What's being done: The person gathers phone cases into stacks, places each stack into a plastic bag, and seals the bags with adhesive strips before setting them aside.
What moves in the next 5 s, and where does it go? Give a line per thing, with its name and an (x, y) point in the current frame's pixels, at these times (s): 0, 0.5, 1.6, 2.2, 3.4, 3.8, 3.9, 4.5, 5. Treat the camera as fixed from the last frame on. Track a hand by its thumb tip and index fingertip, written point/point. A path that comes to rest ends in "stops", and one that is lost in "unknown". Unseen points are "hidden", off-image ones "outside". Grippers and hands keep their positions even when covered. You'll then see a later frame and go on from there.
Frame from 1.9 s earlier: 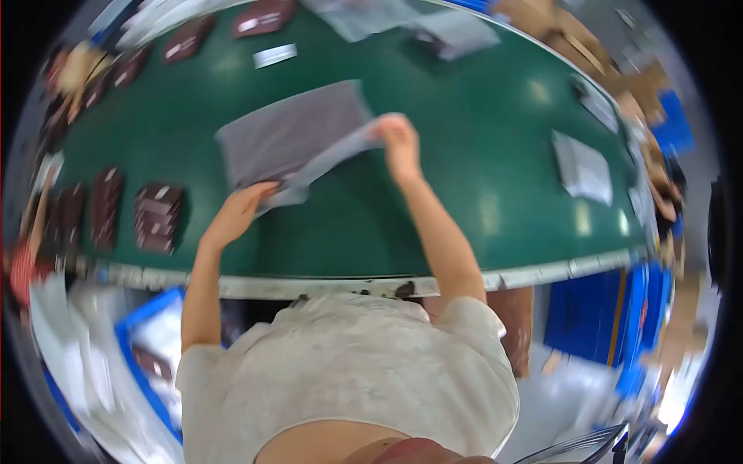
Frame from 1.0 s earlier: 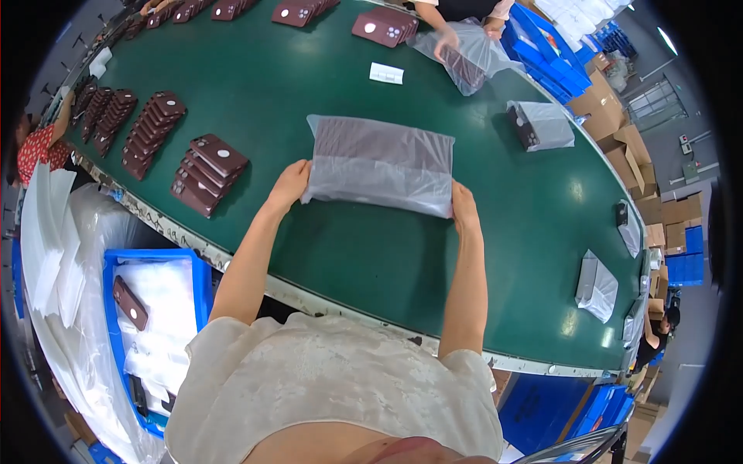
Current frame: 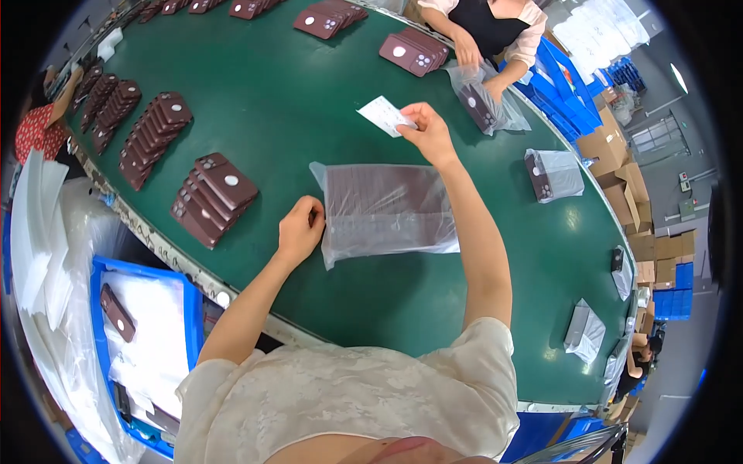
filled translucent bag of phone cases: (388, 211) (388, 211) (414, 226) (415, 227) (477, 251) stops
white adhesive strip sheet: (385, 116) (345, 216) (323, 130) stops
small stack of maroon phone cases: (214, 200) (214, 200) (214, 200) (214, 200) (253, 235) (265, 255) (266, 265) (301, 242) (308, 258)
translucent plastic bag: hidden hidden hidden hidden hidden hidden hidden (153, 324) (143, 354)
left hand: (320, 212)/(317, 208) (339, 211)/(341, 195) (365, 212)/(355, 179) (355, 229)/(350, 201) (204, 207)/(215, 195) (228, 220)/(245, 227) (237, 237)/(245, 232) (161, 344)/(159, 345) (89, 334)/(101, 342)
right hand: (402, 127)/(400, 112) (359, 206)/(352, 193) (408, 264)/(402, 262) (368, 286)/(369, 288) (259, 263)/(260, 214) (274, 277)/(284, 242) (280, 284)/(282, 251) (312, 258)/(326, 228) (327, 264)/(341, 235)

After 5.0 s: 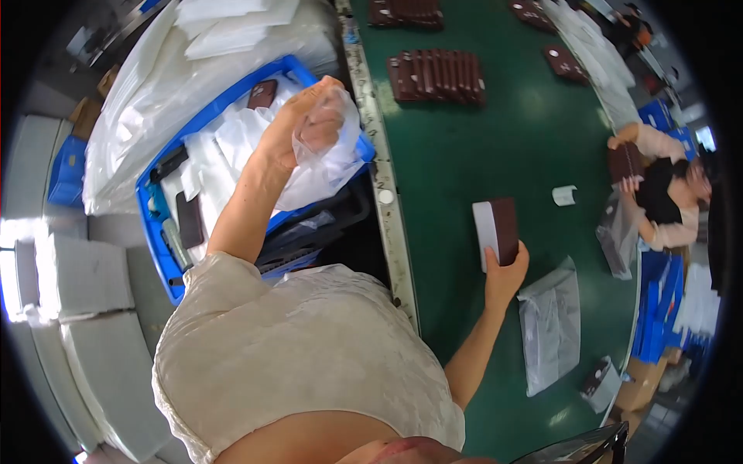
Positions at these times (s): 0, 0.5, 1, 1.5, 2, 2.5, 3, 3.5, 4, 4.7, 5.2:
small stack of maroon phone cases: (496, 233) (480, 282) (483, 215) (518, 206) (503, 205) (526, 271) stops
translucent plastic bag: (319, 151) (539, 251) (532, 247) (518, 239) (497, 232) (515, 184) stops
stack of maroon phone cases: (437, 77) (437, 77) (437, 77) (437, 77) (437, 77) (437, 77) (462, 85) (489, 85) (468, 119) (478, 110) (485, 102)
left hand: (320, 78)/(325, 95) (524, 182)/(523, 197) (472, 279)/(492, 242) (416, 246)/(421, 237) (485, 241)/(494, 218) (442, 116)/(445, 97) (450, 93)/(429, 73) (471, 101)/(456, 68) (466, 105)/(439, 89) (476, 106)/(452, 85) (472, 116)/(453, 81)
right hand: (494, 249)/(521, 241) (489, 324)/(528, 303) (488, 242)/(518, 237) (513, 225)/(535, 235) (503, 223)/(527, 233) (505, 284)/(507, 261) (482, 89)/(491, 93) (484, 108)/(513, 105) (483, 107)/(508, 114) (482, 113)/(509, 107) (480, 122)/(512, 112)

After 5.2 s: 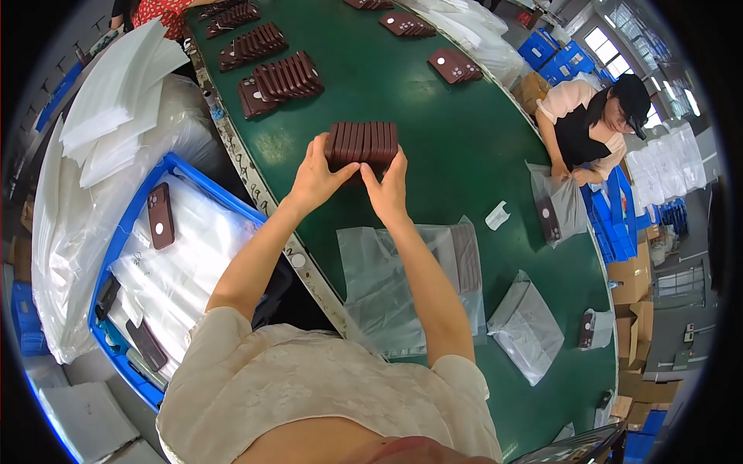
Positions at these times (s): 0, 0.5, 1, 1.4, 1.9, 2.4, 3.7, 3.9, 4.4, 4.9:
translucent plastic bag: (406, 288) (406, 288) (406, 288) (406, 288) (406, 288) (446, 316) (475, 331) (471, 329) (426, 271) (428, 256)
stack of maroon phone cases: (362, 145) (362, 169) (373, 143) (384, 160) (389, 170) (502, 329) (472, 301) (474, 299) (439, 243) (434, 226)
left hand: (353, 165)/(325, 134) (365, 153)/(333, 155) (365, 157)/(341, 128) (350, 178)/(355, 152) (364, 188)/(369, 169) (418, 364)/(427, 346) (393, 299)/(385, 296) (404, 293)/(405, 291) (347, 227)/(345, 216) (402, 216)/(412, 197)
right hand: (363, 167)/(394, 141) (369, 156)/(393, 154) (376, 154)/(400, 140) (422, 145)/(420, 147) (373, 179)/(410, 145) (510, 358)/(522, 310) (441, 301)/(485, 288) (441, 307)/(482, 290) (402, 241)/(406, 224) (382, 298)/(381, 276)

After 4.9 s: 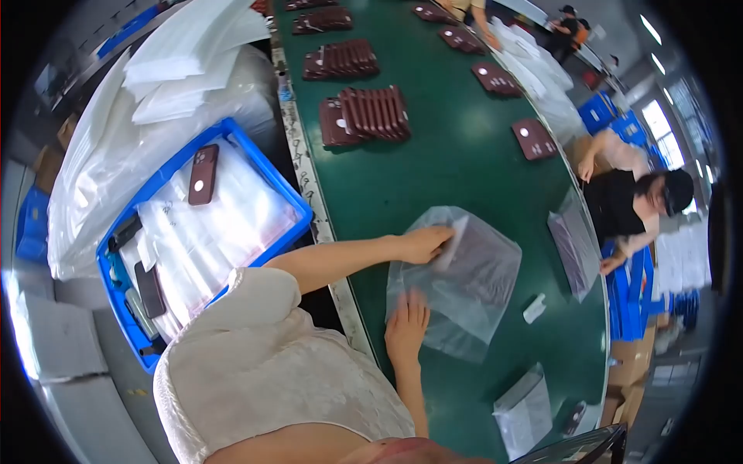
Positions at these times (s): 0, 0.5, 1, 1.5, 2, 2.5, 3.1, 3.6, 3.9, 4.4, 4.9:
translucent plastic bag: (455, 282) (450, 278) (465, 279) (475, 296) (467, 308) (467, 308) (467, 308) (467, 308) (467, 308) (467, 308) (478, 343)
stack of maroon phone cases: (467, 256) (483, 274) stops
stack of maroon phone cases: (373, 114) (375, 117) (397, 120) (388, 120) (393, 215) (406, 205) (395, 228) (413, 213) (400, 228) (408, 237) (438, 414)
left hand: (438, 240)/(451, 224) (356, 117)/(337, 102) (425, 115)/(395, 92) (414, 125)/(393, 95) (404, 205)/(393, 170) (395, 220)/(386, 175) (400, 207)/(381, 195) (380, 222)/(395, 189) (377, 227)/(385, 207) (386, 220)/(393, 204) (426, 353)/(437, 346)
right hand: (397, 313)/(403, 291) (412, 310)/(409, 296) (407, 317)/(406, 304) (408, 331)/(409, 318) (415, 211)/(420, 206) (402, 236)/(436, 220) (401, 225)/(425, 218) (448, 233)/(457, 217) (391, 232)/(428, 224) (403, 263)/(451, 237) (443, 444)/(474, 404)

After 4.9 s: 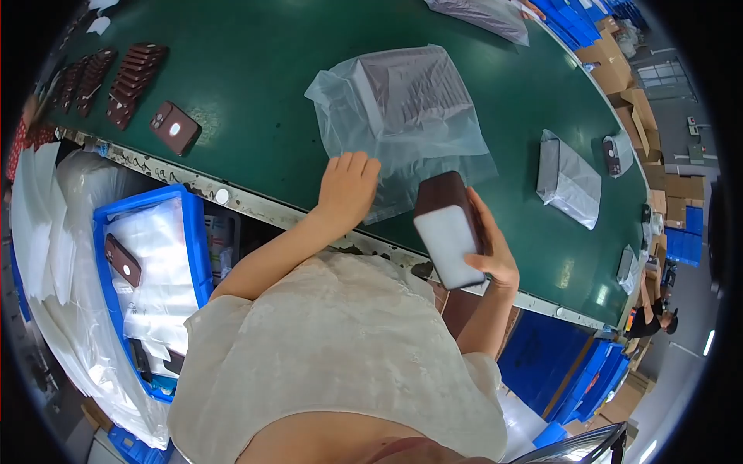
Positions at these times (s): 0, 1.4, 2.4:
translucent plastic bag: (398, 125) (398, 124) (376, 109)
stack of maroon phone cases: (450, 229) (369, 155) (343, 128)
left hand: (375, 183)/(372, 167) (351, 200)/(348, 198) (335, 158)/(330, 153)
right hand: (475, 261)/(473, 189) (360, 194)/(414, 150) (337, 172)/(395, 134)

